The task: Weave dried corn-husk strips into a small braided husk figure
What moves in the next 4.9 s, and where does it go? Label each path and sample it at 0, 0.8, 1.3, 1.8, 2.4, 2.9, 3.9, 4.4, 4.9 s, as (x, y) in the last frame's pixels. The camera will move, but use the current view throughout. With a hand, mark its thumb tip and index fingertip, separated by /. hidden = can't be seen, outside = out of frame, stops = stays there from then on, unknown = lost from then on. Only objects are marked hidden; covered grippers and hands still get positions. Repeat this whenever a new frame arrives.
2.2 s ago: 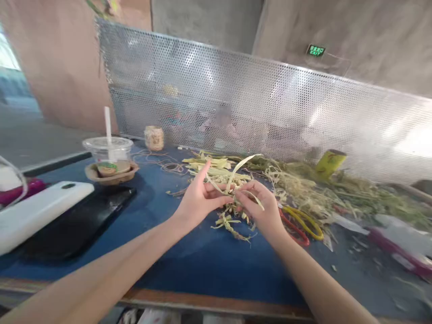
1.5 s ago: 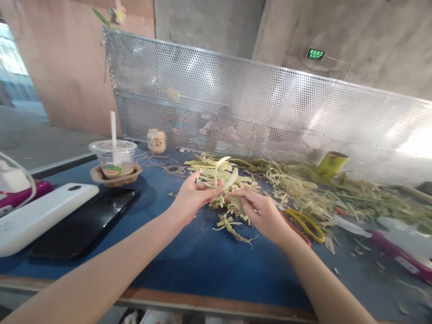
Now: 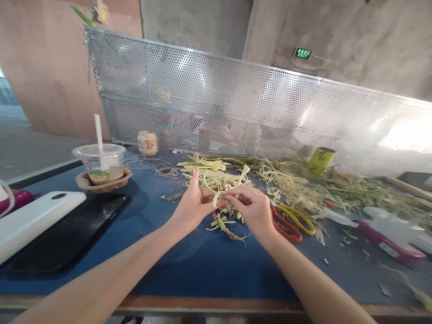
left hand: (230, 204)/(195, 170) (227, 200)/(199, 169) (224, 199)/(204, 167) (224, 196)/(203, 165) (227, 198)/(207, 172) (224, 193)/(207, 171) (224, 197)/(199, 169) (227, 195)/(223, 188) (224, 195)/(219, 201)
right hand: (228, 195)/(224, 196) (226, 202)/(248, 165) (230, 196)/(221, 194) (227, 198)/(231, 177) (240, 196)/(226, 191) (238, 202)/(221, 196) (227, 209)/(221, 212) (226, 206)/(217, 205) (223, 210)/(211, 211)

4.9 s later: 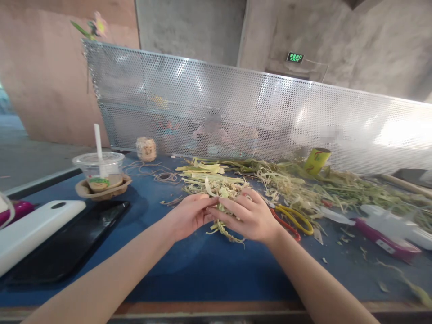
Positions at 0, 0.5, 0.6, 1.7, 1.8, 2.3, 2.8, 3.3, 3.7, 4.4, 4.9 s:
left hand: (222, 199)/(217, 204) (213, 192)/(208, 187) (213, 193)/(210, 187) (225, 199)/(221, 187) (228, 205)/(225, 211) (225, 202)/(218, 183) (218, 197)/(207, 175) (222, 195)/(200, 167) unknown
right hand: (221, 213)/(210, 214) (225, 218)/(218, 218) (226, 215)/(219, 214) (225, 196)/(227, 205) (223, 200)/(227, 203) (226, 196)/(226, 197) (234, 200)/(237, 203) (216, 210)/(216, 186) (215, 210)/(213, 208) (215, 213)/(215, 212) (216, 211)/(219, 213)

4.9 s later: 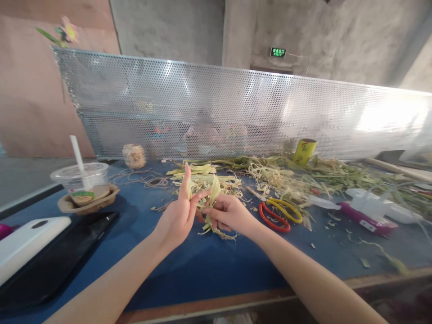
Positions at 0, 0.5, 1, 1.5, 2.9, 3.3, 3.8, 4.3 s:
right hand: (204, 212)/(208, 214) (209, 200)/(210, 202) (212, 194)/(218, 198) (209, 198)/(216, 198) (217, 189)/(214, 192) (213, 203)/(212, 214) (215, 193)/(210, 205) (215, 193)/(220, 200)

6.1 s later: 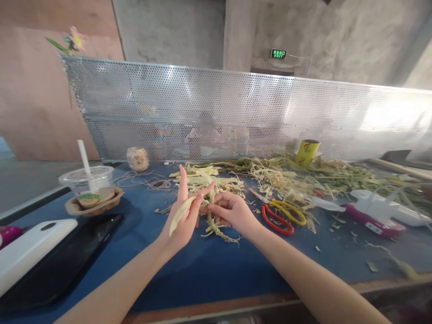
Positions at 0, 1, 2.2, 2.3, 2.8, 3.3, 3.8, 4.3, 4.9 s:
left hand: (206, 196)/(193, 171) (214, 210)/(175, 174) (218, 206)/(185, 174) (215, 203)/(183, 173) (209, 201)/(182, 179) (212, 206)/(184, 174) (212, 207)/(185, 175) (208, 203)/(184, 180) (212, 211)/(187, 176)
right hand: (208, 206)/(213, 206) (211, 201)/(218, 201) (214, 199)/(214, 196) (218, 197)/(216, 191) (215, 208)/(206, 209) (217, 202)/(216, 205) (213, 203)/(217, 193) (217, 208)/(208, 208) (213, 207)/(209, 209)

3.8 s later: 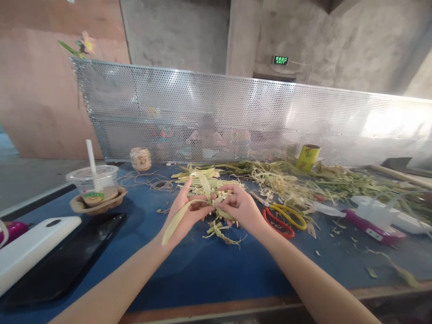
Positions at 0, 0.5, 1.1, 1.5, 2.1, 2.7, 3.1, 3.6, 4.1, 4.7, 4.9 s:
knotted pale corn-husk strips: (210, 202) (208, 203) (211, 205) (213, 205) (213, 201) (214, 203) (213, 208) (210, 205) (211, 212) stops
left hand: (216, 208)/(189, 177) (211, 205)/(188, 182) (215, 212)/(191, 177) (217, 209)/(195, 178) (212, 202)/(194, 179) (214, 202)/(196, 183) (220, 217)/(203, 185) (211, 205)/(206, 189) (220, 213)/(205, 187) (216, 205)/(207, 190) (216, 207)/(204, 189)
right hand: (216, 205)/(221, 195) (220, 210)/(211, 209) (216, 208)/(212, 211) (216, 208)/(219, 210) (215, 204)/(217, 209) (218, 206)/(214, 206) (214, 212)/(214, 214) (219, 204)/(219, 201) (222, 212)/(207, 208) (216, 211)/(215, 211) (218, 207)/(217, 210)

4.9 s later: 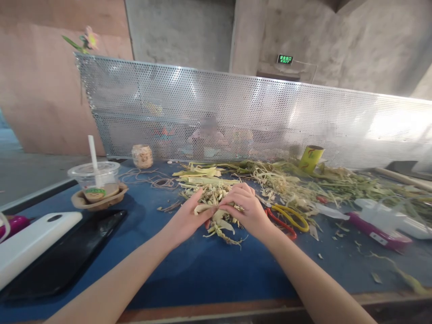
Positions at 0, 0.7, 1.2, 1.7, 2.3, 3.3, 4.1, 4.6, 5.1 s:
knotted pale corn-husk strips: (214, 211) (214, 213) (215, 213) (214, 212) (214, 213) (218, 207) (236, 190) (219, 209) (219, 204)
left hand: (217, 206)/(206, 188) (218, 207)/(216, 199) (218, 209)/(202, 191) (221, 219)/(203, 181) (224, 220)/(201, 181) (221, 212)/(181, 171) (222, 216)/(202, 183) (214, 196)/(188, 172) (218, 201)/(191, 174)
right hand: (219, 206)/(218, 209) (219, 213)/(220, 215) (218, 215)/(220, 215) (221, 212)/(222, 215) (224, 212)/(216, 211) (214, 214)/(215, 211) (230, 189)/(232, 189) (218, 204)/(221, 211) (218, 198)/(218, 208)

